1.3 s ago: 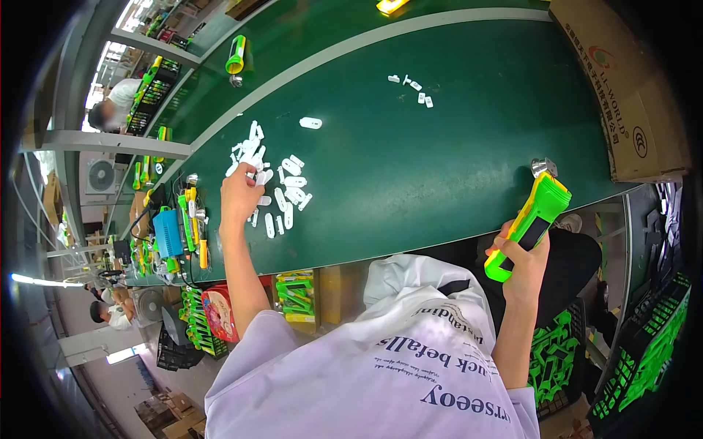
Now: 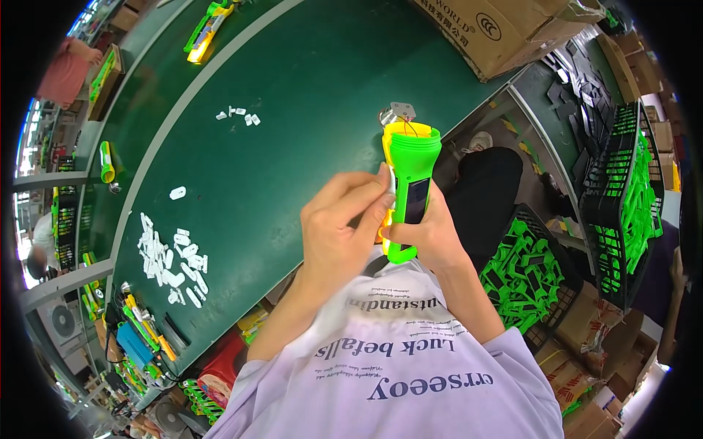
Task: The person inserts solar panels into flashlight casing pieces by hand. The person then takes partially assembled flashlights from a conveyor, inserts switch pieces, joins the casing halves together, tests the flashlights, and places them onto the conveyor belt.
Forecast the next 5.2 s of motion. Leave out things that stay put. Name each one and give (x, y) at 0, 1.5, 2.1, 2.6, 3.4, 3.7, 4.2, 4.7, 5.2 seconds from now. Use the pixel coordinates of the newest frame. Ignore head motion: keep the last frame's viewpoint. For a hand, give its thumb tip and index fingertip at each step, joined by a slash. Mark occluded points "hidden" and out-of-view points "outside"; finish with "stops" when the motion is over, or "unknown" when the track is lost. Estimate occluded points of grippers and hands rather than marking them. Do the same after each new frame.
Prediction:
green and yellow flashlight: (409, 189) (358, 207) (383, 210) (415, 202) (420, 210) (426, 216) (435, 217) (434, 219) (431, 222)
small white switch piece: (221, 115) (221, 115) (224, 108) (407, 198) (402, 197) hidden hidden hidden hidden
left hand: (385, 201)/(386, 178) (306, 191)/(311, 176) (218, 117)/(216, 109) (400, 203)/(399, 196) (393, 197)/(408, 143) (396, 202)/(410, 156) (406, 200)/(416, 157) (411, 207)/(417, 160) (411, 208)/(413, 165)
right hand: (386, 234)/(384, 175) (409, 201)/(366, 193) (418, 216)/(387, 212) (410, 243)/(388, 224) (384, 258)/(380, 224) (388, 261)/(396, 243) (398, 261)/(405, 248) stops

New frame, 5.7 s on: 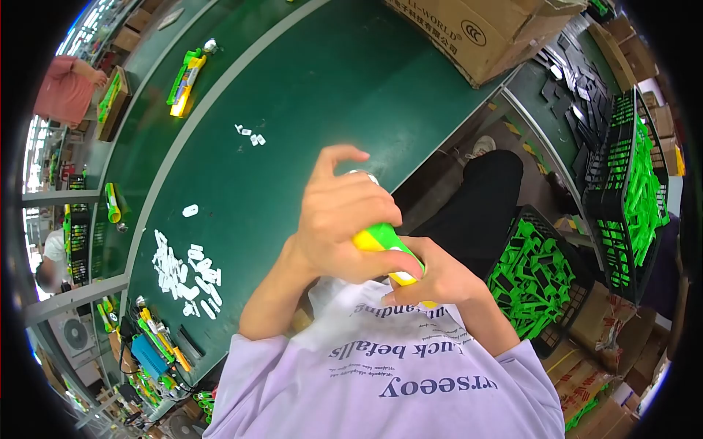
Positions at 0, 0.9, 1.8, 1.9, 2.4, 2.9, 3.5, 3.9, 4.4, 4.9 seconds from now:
green and yellow flashlight: (387, 248) (181, 148) (127, 168) stops
green and yellow flashlight: (186, 83) (186, 83) (179, 89) (176, 91) (176, 91) (174, 95) (306, 128) (369, 159) (369, 172) (369, 176)
left hand: (422, 290)/(392, 224) (182, 162)/(189, 176) (184, 87)/(175, 91) (170, 83)/(170, 90) (157, 108)/(161, 104) (184, 99)/(172, 98) (314, 159)/(293, 134) (360, 193)/(356, 154) (335, 174)/(330, 153) (356, 190)/(347, 151)
right hand: (387, 304)/(373, 266) (368, 146)/(357, 95) (374, 156)/(372, 138) (375, 157)/(373, 140) (375, 156)/(372, 141) (375, 157)/(372, 142) (331, 137)/(313, 123) (400, 146)/(370, 141) (400, 151)/(376, 141) (398, 156)/(381, 143)

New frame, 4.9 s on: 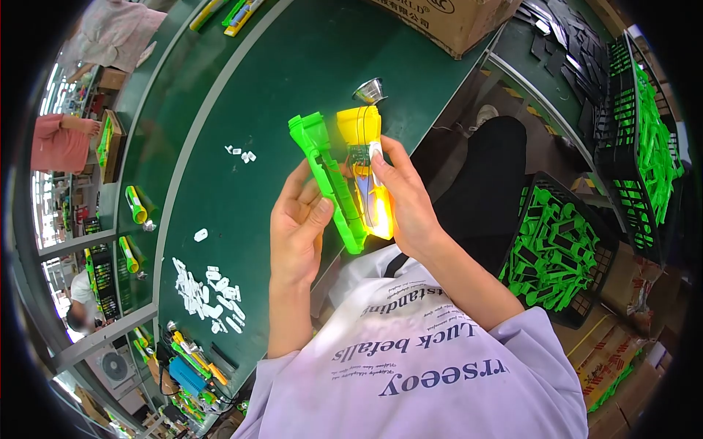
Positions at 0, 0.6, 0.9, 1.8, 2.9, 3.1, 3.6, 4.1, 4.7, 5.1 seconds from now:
green and yellow flashlight: (349, 179) (371, 178) (370, 177) (378, 185) (359, 187) (366, 188) (368, 198) (369, 206) (374, 204) (358, 205)
white oval plastic cover: hidden hidden hidden hidden hidden (194, 294) (237, 263) (330, 206) (359, 195) (343, 205)
left hand: (336, 197)/(325, 157) (378, 206)/(347, 163) (376, 202)/(343, 159) (387, 219)/(368, 178) (206, 297)/(201, 292) (202, 295)/(199, 292) (241, 268)/(231, 253) (336, 222)/(320, 199) (361, 210)/(356, 195) (359, 197)/(348, 196)
right hand: (376, 152)/(360, 140) (379, 161)/(367, 143) (382, 163)/(367, 144) (390, 229)/(368, 171) (340, 222)/(346, 178) (348, 222)/(352, 179) (353, 233)/(353, 191) (358, 246)/(351, 196) (363, 241)/(355, 190) (351, 244)/(356, 211)

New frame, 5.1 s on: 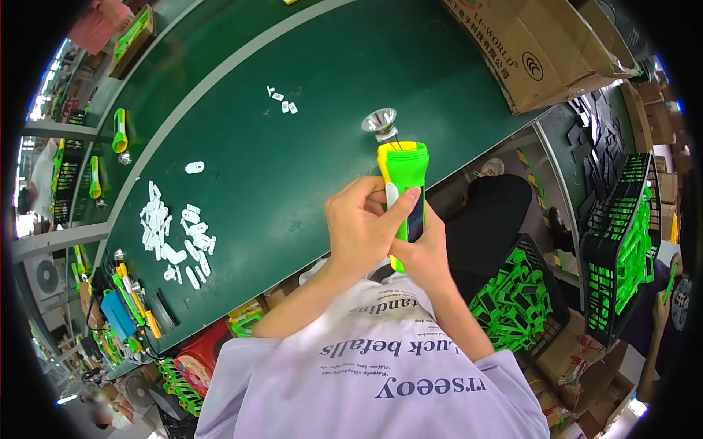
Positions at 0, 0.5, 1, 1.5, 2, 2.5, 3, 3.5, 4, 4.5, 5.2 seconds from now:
green and yellow flashlight: (403, 202) (406, 198) (459, 214) (465, 219) (453, 220) (455, 226) (441, 228) (442, 228) (443, 228) (435, 225) (282, 139)
small white switch piece: (270, 90) (270, 90) (269, 91) (258, 93) (434, 213) (435, 213) hidden hidden hidden hidden hidden
left hand: (413, 195)/(397, 189) (415, 184)/(396, 182) (264, 92)/(270, 86) (261, 89)/(254, 92) (438, 209)/(435, 206) (442, 213)/(436, 182) (422, 201)/(426, 161) (424, 202)/(432, 163) (431, 203)/(434, 165) (422, 204)/(420, 161) (282, 188)/(261, 175)
right hand: (377, 236)/(390, 206) (381, 226)/(402, 192) (479, 233)/(441, 218) (474, 242)/(435, 227) (452, 261)/(423, 235) (432, 263)/(414, 230) (411, 260)/(412, 247) (413, 257)/(418, 245) (418, 258)/(417, 247) (411, 257)/(410, 242) (412, 174)/(430, 135)

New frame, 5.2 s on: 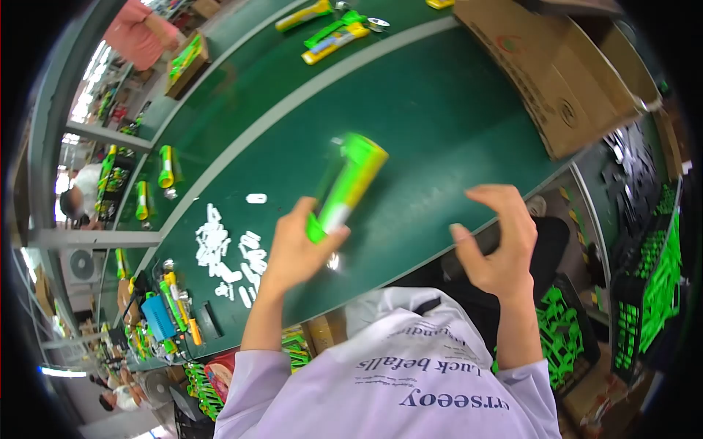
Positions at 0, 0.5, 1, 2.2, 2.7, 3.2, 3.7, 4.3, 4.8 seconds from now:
green and yellow flashlight: (346, 189) (220, 108) (317, 134) (201, 124) (190, 132) stops
green and yellow flashlight: (334, 38) (334, 38) (334, 38) (334, 38) (334, 38) (313, 45) (436, 186) (452, 217) (473, 222)
left hand: (343, 231)/(324, 217) (229, 118)/(222, 129) (321, 168)/(306, 152) (212, 117)/(201, 129) (326, 52)/(318, 36) (324, 55)/(309, 43) (440, 186)/(425, 168) (431, 207)/(425, 185) (459, 241)/(443, 202)
right hand: (457, 229)/(473, 198) (449, 208)/(450, 197) (386, 127)/(400, 133) (458, 184)/(459, 184) (457, 186)/(459, 182) (456, 183)/(459, 184) (456, 186)/(430, 177) (469, 203)/(449, 197) (489, 206)/(464, 198)

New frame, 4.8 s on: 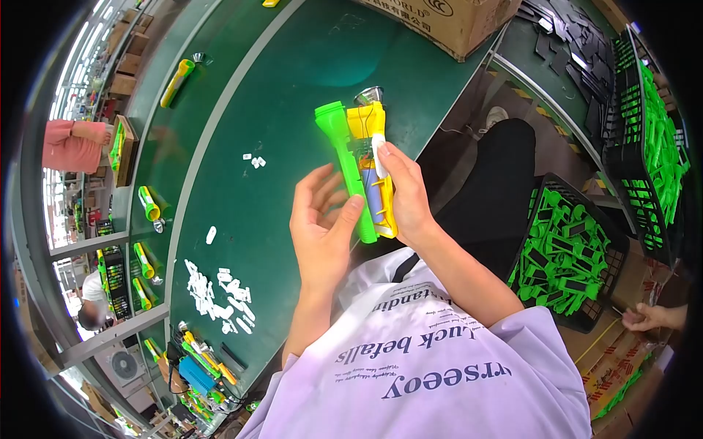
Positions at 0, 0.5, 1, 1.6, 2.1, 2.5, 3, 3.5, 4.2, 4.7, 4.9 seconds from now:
green and yellow flashlight: (362, 172) (374, 174) (380, 175) (371, 186) (396, 185) (402, 182) (402, 192) (407, 195) (409, 200) (416, 195) (414, 195)
white oval plastic cover: hidden hidden hidden hidden hidden (220, 313) (262, 262) (306, 222) (380, 196) (391, 184) (389, 184)
left hand: (361, 198)/(330, 167) (382, 207)/(350, 168) (389, 207)/(368, 171) (375, 206)/(354, 201) (215, 266)/(214, 260) (227, 317)/(218, 308) (257, 266)/(257, 263) (310, 224)/(295, 212) (384, 212)/(371, 187) (386, 205)/(380, 184) (386, 204)/(380, 175)
right hand: (381, 145)/(357, 151) (386, 149)/(364, 143) (400, 153)/(373, 146) (380, 219)/(371, 172) (374, 209)/(382, 180) (382, 208)/(388, 173) (379, 218)/(385, 182) (385, 224)/(391, 193) (388, 233)/(388, 190) (392, 229)/(394, 187) (391, 228)/(393, 186)

